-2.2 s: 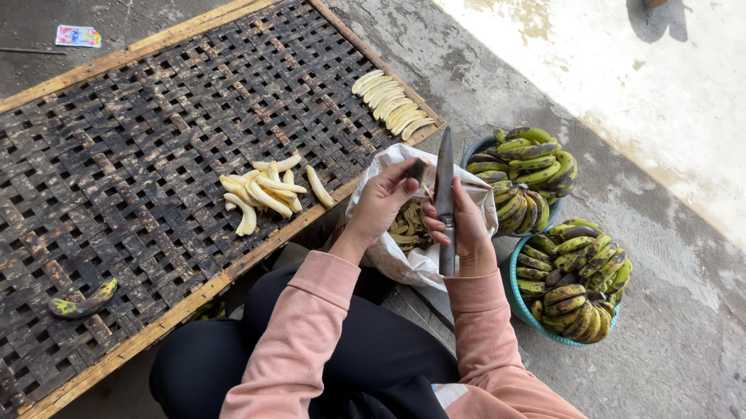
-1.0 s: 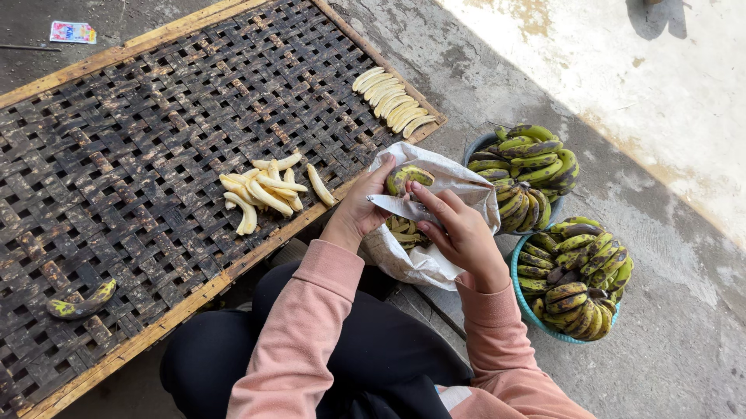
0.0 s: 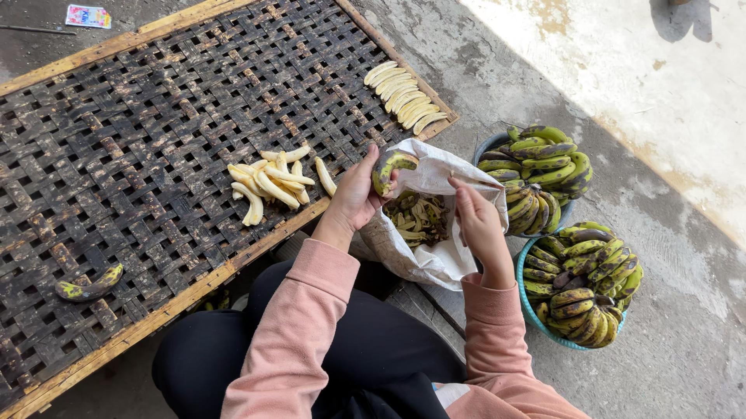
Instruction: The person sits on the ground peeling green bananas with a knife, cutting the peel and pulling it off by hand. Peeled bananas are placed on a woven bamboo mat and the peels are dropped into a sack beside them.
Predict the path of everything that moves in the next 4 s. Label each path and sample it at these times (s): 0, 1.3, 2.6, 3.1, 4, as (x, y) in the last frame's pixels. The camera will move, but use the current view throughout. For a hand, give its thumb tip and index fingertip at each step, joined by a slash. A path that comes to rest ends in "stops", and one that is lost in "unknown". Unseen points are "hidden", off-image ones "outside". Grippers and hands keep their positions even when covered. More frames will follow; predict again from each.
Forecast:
knife: (459, 215) (448, 225) (463, 189) (463, 215) (477, 207)
small green banana: (389, 164) (394, 165) (420, 176) (400, 163) (448, 190)
left hand: (372, 145)/(393, 163) (393, 157)/(404, 147) (432, 171)/(426, 165) (414, 168)/(403, 164) (453, 192)/(442, 180)
right hand: (460, 191)/(453, 171) (457, 199)/(442, 213) (442, 188)/(441, 181) (444, 209)/(452, 191) (470, 190)/(466, 189)

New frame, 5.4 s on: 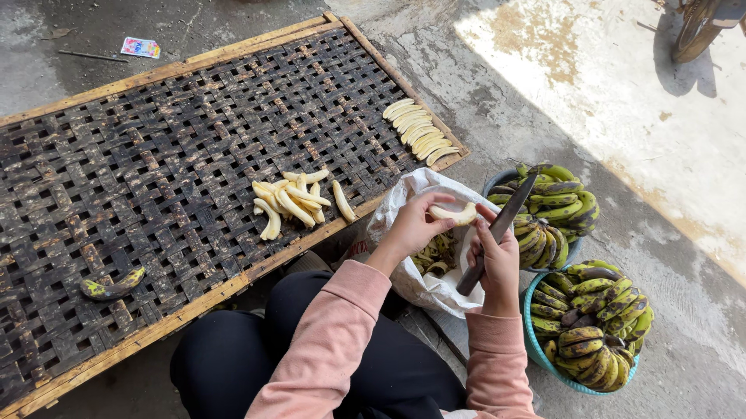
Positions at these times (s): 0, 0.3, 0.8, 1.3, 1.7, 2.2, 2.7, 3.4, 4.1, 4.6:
knife: (499, 230) (489, 209) (399, 226) (374, 214) (370, 205) (368, 190) (365, 188) (467, 223) (478, 216) (446, 204)
small green banana: (455, 215) (448, 198) (365, 181) (355, 176) (359, 181) (371, 195) (363, 203) (263, 206) stops
black-mottled green banana: (113, 290) (113, 290) (113, 290) (113, 290) (113, 290) (113, 290) (113, 290) (113, 290) (179, 177) (410, 182)
left hand: (453, 224)/(452, 200) (440, 198)/(428, 160) (337, 156)/(353, 155) (325, 148)/(346, 145) (328, 148)/(350, 150) (352, 160)/(367, 164) (357, 174)/(373, 171) (180, 223)/(144, 198) (177, 164)/(193, 167) (395, 172)/(415, 167)
right hand: (482, 225)/(481, 209) (477, 196)/(474, 183) (404, 229)/(404, 193) (389, 235)/(380, 204) (389, 226)/(382, 193) (387, 214)/(380, 181) (377, 209)/(377, 173) (454, 226)/(474, 194) (477, 229)/(496, 203) (443, 217)/(462, 173)

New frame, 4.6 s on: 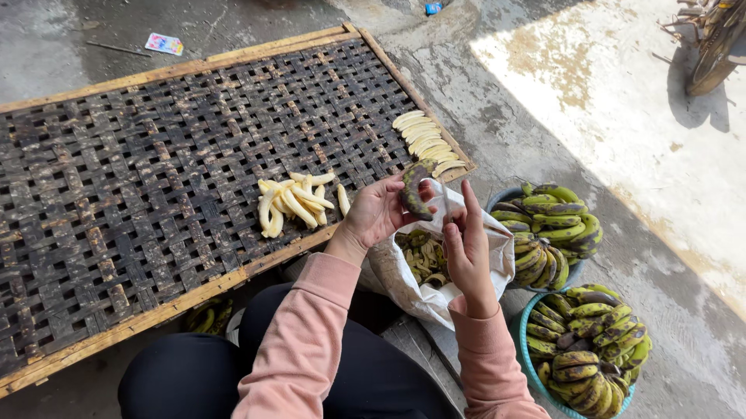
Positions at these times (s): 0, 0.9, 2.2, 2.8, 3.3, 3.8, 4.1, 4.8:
knife: (448, 215) (416, 205) (453, 175) (447, 171) (494, 218) (440, 185) (448, 152) (467, 249)
black-mottled green banana: (413, 190) (409, 183) (410, 176) (405, 171) (361, 154) (395, 174) (409, 199) (380, 184)
left hand: (400, 180)/(420, 177) (408, 183)/(416, 183) (421, 194)/(418, 177) (417, 175)/(414, 164) (364, 143)/(361, 135) (399, 163)/(393, 145) (411, 181)/(429, 176) (370, 149)/(392, 149)
right hand: (443, 227)/(466, 186) (420, 221)/(427, 193) (427, 176)/(430, 176) (424, 174)/(424, 173) (462, 218)/(461, 210) (420, 197)/(422, 194) (455, 168)/(455, 161) (459, 238)/(471, 208)

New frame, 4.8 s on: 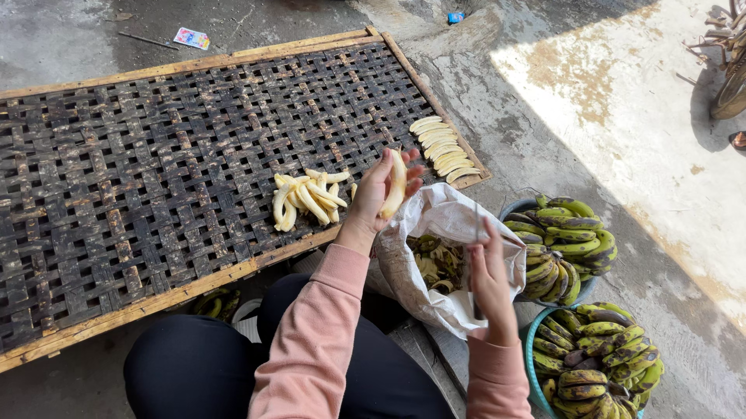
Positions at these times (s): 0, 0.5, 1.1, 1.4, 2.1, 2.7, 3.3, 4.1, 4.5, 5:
knife: (477, 256) (373, 212) (360, 203) (368, 195) (353, 180) (424, 182) (544, 289) (533, 276) (603, 293) (644, 340)
black-mottled green banana: (395, 184) (361, 184) (354, 182) (366, 188) (353, 191) (275, 190) (272, 214) stops
left hand: (386, 150)/(408, 152) (337, 151)/(358, 144) (328, 150)/(348, 150) (345, 155)/(358, 154) (335, 162)/(353, 157) (279, 171)/(269, 179) (162, 207)/(147, 202) (161, 215)/(145, 205) (245, 166)/(232, 152) (505, 243)/(502, 231)
right hand: (469, 245)/(483, 216) (390, 234)/(383, 202) (379, 223)/(372, 189) (379, 213)/(373, 181) (366, 202)/(362, 170) (432, 203)/(449, 176) (545, 305)/(552, 290) (540, 290)/(556, 265) (583, 309)/(612, 293) (607, 327)/(608, 320)

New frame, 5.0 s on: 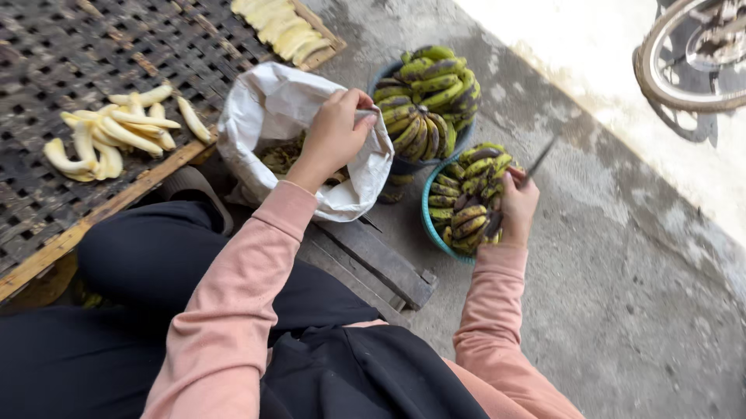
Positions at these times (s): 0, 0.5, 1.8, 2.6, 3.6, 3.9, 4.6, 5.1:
knife: (532, 169) (389, 211) (374, 156) (318, 118) (361, 149) (341, 121) (303, 94) (380, 117)
dark-skinned banana: (393, 193) hidden (342, 137) (269, 109) (230, 94) (267, 98) (274, 91) (257, 93)
left hand: (374, 117)/(368, 105) (285, 134)/(279, 123) (343, 159)/(343, 133) (312, 125)/(313, 118) (198, 80)/(223, 69) (262, 103)/(268, 77) (295, 106)/(287, 73) (264, 91)/(267, 77)
right hand: (501, 168)/(503, 162) (393, 219)/(390, 204) (344, 165)/(348, 143) (331, 138)/(334, 101) (361, 133)/(356, 138) (320, 132)/(324, 107) (306, 106)/(314, 106) (366, 112)/(368, 109)

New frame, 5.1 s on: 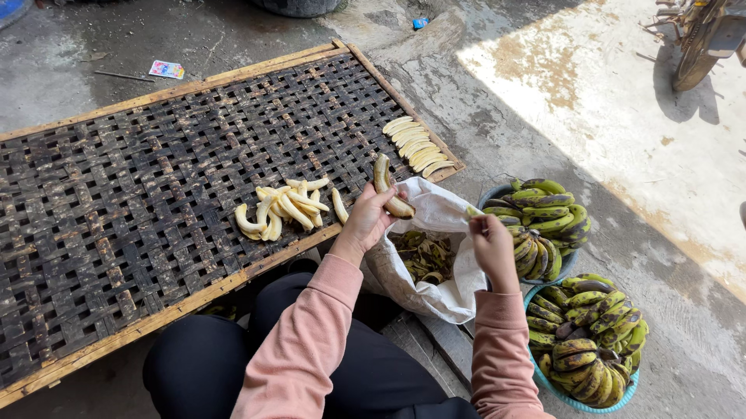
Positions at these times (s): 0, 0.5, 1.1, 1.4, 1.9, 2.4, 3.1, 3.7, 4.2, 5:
knife: (483, 227) (459, 200) (456, 217) (497, 239) (455, 212) (546, 178) (471, 251) (426, 217) (360, 232) (358, 223)
dark-skinned banana: (388, 191) (421, 206) (400, 203) (380, 191) (413, 202) (418, 218) (392, 175) (385, 203) (347, 196) (344, 191)
left hand: (392, 189)/(394, 179) (430, 213)/(424, 203) (385, 188)/(402, 195) (358, 179)/(370, 181) (427, 210)/(407, 191) (405, 238)/(425, 213) (401, 196)/(399, 165) (366, 181)/(376, 170) (323, 171)/(335, 156) (318, 170)/(330, 154)
right hand: (470, 220)/(472, 218) (438, 199)/(437, 200) (444, 207)/(442, 207) (479, 223)/(477, 222) (437, 225)/(440, 217) (521, 184)/(521, 182) (459, 248)/(467, 239) (399, 227)/(405, 208) (378, 254)/(372, 219) (372, 248)/(367, 215)

